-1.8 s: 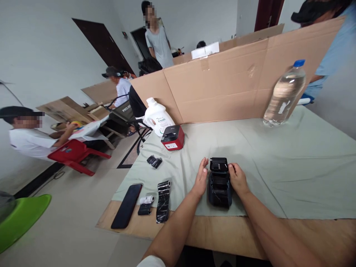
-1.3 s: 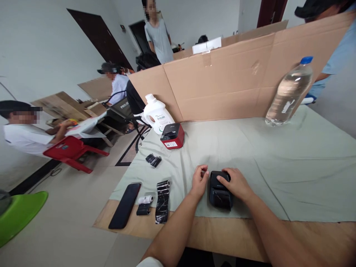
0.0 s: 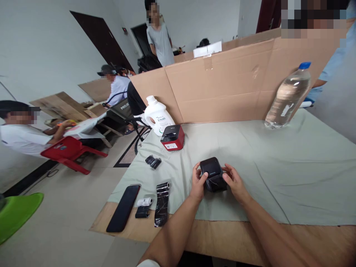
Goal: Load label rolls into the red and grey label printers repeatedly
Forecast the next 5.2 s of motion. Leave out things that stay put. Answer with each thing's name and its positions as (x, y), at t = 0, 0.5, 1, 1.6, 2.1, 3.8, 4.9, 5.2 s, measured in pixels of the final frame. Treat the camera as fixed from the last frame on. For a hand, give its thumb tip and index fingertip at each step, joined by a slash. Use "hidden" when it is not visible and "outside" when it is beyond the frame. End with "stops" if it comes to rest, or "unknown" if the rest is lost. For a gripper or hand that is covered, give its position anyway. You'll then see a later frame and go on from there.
grey label printer: (212, 175) (218, 167) (283, 139) (284, 142) stops
red label printer: (172, 138) (172, 138) (172, 138) (172, 138) (172, 137) (221, 181) stops
left hand: (206, 173)/(200, 163) (204, 172)/(199, 168) (211, 173)/(208, 174) (218, 182)/(219, 181) (180, 135)/(168, 134) (233, 207)/(220, 190) (207, 188)/(206, 164) (208, 187)/(199, 161)
right hand: (222, 174)/(223, 165) (218, 178)/(229, 161) (275, 144)/(300, 139) (224, 173)/(223, 172) (223, 175)/(222, 177) unknown

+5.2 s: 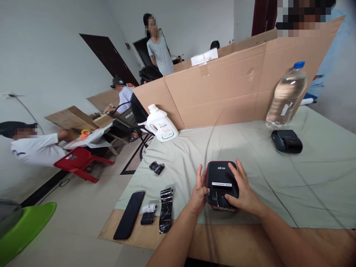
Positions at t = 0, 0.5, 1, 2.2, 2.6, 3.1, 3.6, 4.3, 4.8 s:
black label roll with wide strip: hidden (221, 183) (226, 186) (161, 177) (161, 182) stops
black label roll with long streaked strip: (166, 208) (166, 208) (166, 208) (166, 208) (166, 208) (166, 208) (171, 217) (226, 186) (224, 187)
left hand: (210, 191)/(200, 165) (209, 191)/(203, 167) (224, 180)/(229, 176) (162, 179)/(166, 173) (156, 181)/(162, 172) (156, 173)/(160, 169) (179, 205)/(186, 197) (227, 184)/(230, 176) (227, 183)/(228, 174)
right hand: (225, 193)/(229, 165) (246, 173)/(241, 163) (240, 170)/(237, 167) stops

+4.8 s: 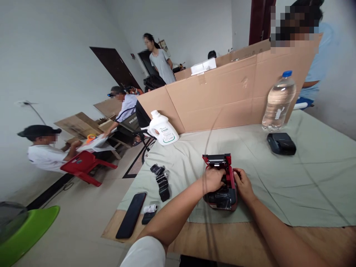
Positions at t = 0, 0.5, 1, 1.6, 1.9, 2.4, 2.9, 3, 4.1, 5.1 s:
grey label printer: (281, 144) (281, 144) (281, 144) (281, 144) (281, 144) (281, 144) (281, 144) (281, 144) (277, 140) (211, 175)
red label printer: (221, 186) (221, 185) (219, 185) (220, 185) (219, 185) (218, 182) (175, 145) stops
left hand: (224, 184)/(225, 175) (204, 162)/(206, 153) (198, 190)/(208, 179) (203, 194)/(212, 184) (203, 194)/(205, 179) (202, 188)/(203, 171) (167, 143)/(170, 143) (166, 143)/(170, 143) (207, 172)/(210, 174) (210, 179)/(202, 163)
right hand: (234, 172)/(232, 170) (237, 171)/(233, 169) (238, 184)/(231, 176) (234, 186)/(228, 185) (239, 182)/(231, 179) (233, 177)/(229, 172) (221, 185)/(219, 179) (221, 185)/(219, 179) (268, 144)/(282, 134) (219, 174)/(225, 163)

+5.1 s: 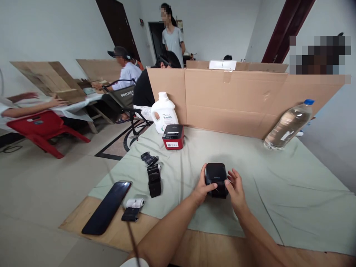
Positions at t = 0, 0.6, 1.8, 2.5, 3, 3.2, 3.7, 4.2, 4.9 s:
grey label printer: (216, 179) (221, 183) (222, 188) (222, 195) (223, 196) (223, 197) (221, 198) (221, 195) (221, 195)
black label roll with curled strip: hidden hidden (224, 187) (224, 187) (227, 194) (227, 196) (226, 196) (158, 218) (155, 211)
left hand: (218, 184)/(205, 164) (212, 178)/(210, 168) (214, 182)/(214, 171) (216, 183)/(217, 180) (225, 190)/(227, 189) (227, 189)/(226, 192) (223, 195)/(223, 185) (157, 211)/(161, 202) (128, 203)/(140, 193)
right hand: (225, 181)/(231, 170) (224, 182)/(227, 172) (233, 178)/(231, 177) (231, 178)/(228, 184) stops

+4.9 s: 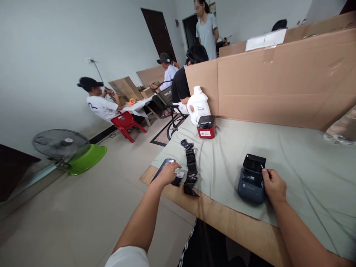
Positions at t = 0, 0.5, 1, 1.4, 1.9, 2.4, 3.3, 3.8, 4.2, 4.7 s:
small black label roll: (187, 145) (187, 145) (187, 145) (187, 145) (187, 145) (195, 143) (254, 179) (254, 179) (255, 179) hidden
left hand: (174, 173)/(181, 168) (178, 173)/(183, 170) (190, 153)/(194, 149) (191, 155)/(196, 149) (188, 154)/(190, 150) (199, 147)/(199, 141) (252, 182)/(261, 179) (251, 179)/(257, 177) (251, 182)/(254, 173) (249, 184)/(251, 175)
right hand: (263, 169)/(262, 172) (263, 170)/(262, 173) (263, 169)/(262, 173) (263, 170)/(261, 172) (263, 170)/(261, 172) (263, 170)/(261, 172) (263, 169)/(260, 173) (263, 169)/(260, 172) (272, 169)/(265, 162) (257, 173)/(255, 168)

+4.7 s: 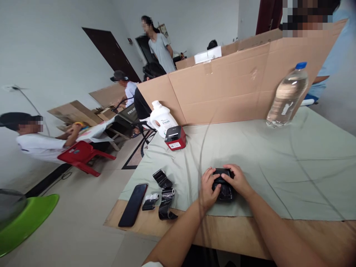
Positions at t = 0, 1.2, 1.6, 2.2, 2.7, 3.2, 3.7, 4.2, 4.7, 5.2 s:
grey label printer: (224, 185) (221, 184) (264, 145) (288, 143) stops
red label printer: (175, 138) (175, 138) (175, 138) (175, 138) (175, 138) (176, 137) (211, 164) (223, 184) (223, 189) (223, 191)
left hand: (219, 185)/(220, 176) (201, 174)/(206, 171) (212, 177)/(213, 177) (220, 187)/(223, 176) (189, 147)/(187, 142) (184, 138)/(174, 134) (215, 164)/(205, 155) (241, 207)/(223, 187) (199, 178)/(207, 169) (208, 197)/(205, 173)
right hand: (223, 172)/(223, 167) (212, 195)/(213, 173) (254, 154)/(260, 138) (266, 157)/(278, 147) (242, 201)/(240, 185) (242, 199)/(239, 184) (243, 198)/(240, 184) (244, 218)/(236, 199) (239, 203)/(244, 183) (237, 208)/(235, 189)

